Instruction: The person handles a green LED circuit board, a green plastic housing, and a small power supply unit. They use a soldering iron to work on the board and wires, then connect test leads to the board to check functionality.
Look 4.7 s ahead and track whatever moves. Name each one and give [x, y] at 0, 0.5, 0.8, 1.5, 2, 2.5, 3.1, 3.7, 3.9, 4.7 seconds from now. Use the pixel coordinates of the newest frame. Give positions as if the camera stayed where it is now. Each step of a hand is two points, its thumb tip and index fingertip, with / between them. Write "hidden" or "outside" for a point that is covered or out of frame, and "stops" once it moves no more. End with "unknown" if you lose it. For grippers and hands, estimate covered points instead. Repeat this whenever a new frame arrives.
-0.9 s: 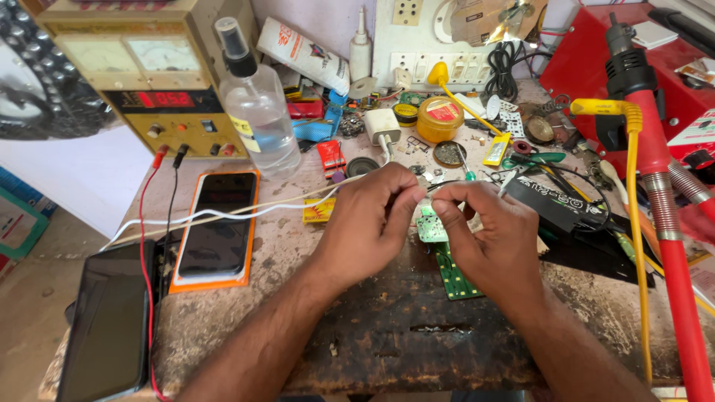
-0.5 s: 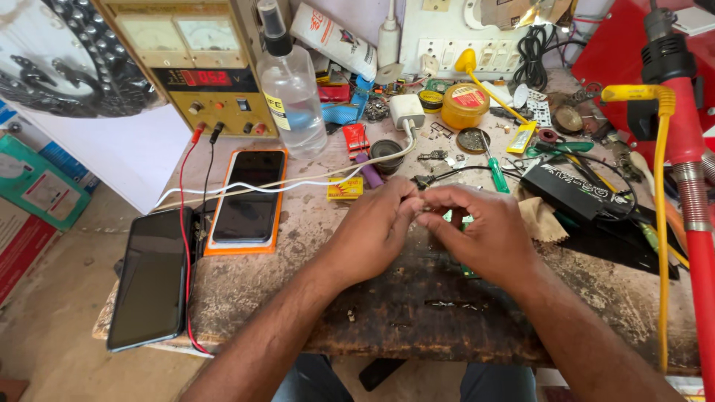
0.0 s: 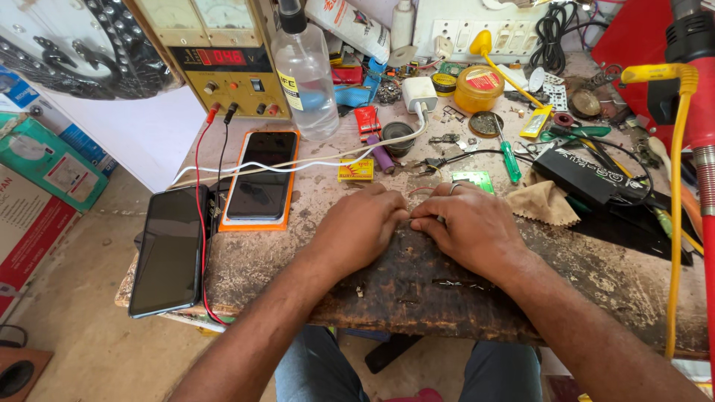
red test lead: [203, 246] [203, 246] [213, 289] [201, 359] [311, 230] [234, 362] [197, 337] [205, 337] [204, 338] [217, 342]
black test lead: [219, 179] [219, 179] [216, 247] [210, 239] [315, 232] [188, 343] [380, 347] [387, 343] [387, 344] [352, 318]
small green circuit board: [464, 200] [465, 208] [466, 213] [504, 191] stops
left hand: [404, 214]/[400, 208] [244, 326]/[193, 331] [289, 324]/[268, 305] [396, 344]/[405, 342] [261, 213]/[289, 201] [482, 359]/[486, 311] [399, 230]/[408, 220] [406, 234]/[415, 218] [406, 235]/[413, 222] [351, 218]/[360, 206]
right hand: [414, 226]/[417, 216] [441, 186]/[438, 177] [435, 235]/[434, 210] [426, 366]/[415, 351] [581, 329]/[565, 304] [496, 340]/[498, 316] [465, 290]/[465, 279] [467, 287]/[467, 276] [467, 288]/[467, 277] [373, 238]/[386, 226]

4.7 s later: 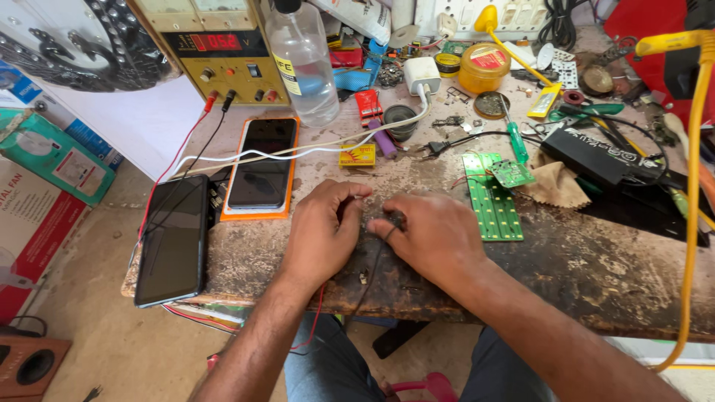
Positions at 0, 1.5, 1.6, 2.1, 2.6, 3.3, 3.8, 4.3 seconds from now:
red test lead: [223, 328] [215, 315] [217, 316] [214, 317] [215, 316] [213, 318] [212, 318] [199, 319]
black test lead: [357, 304] [365, 299] [366, 298] [364, 299] [365, 300] [357, 335] [383, 329] [407, 300]
left hand: [355, 204]/[363, 192] [388, 219]/[393, 203] [388, 222]/[394, 203] [388, 223]/[393, 209] stops
right hand: [377, 224]/[390, 212] [408, 217]/[418, 214] [407, 218]/[418, 215] [408, 218]/[416, 214] [408, 218]/[417, 214] [445, 202]/[433, 198] [423, 229]/[424, 215] [423, 230]/[422, 219]

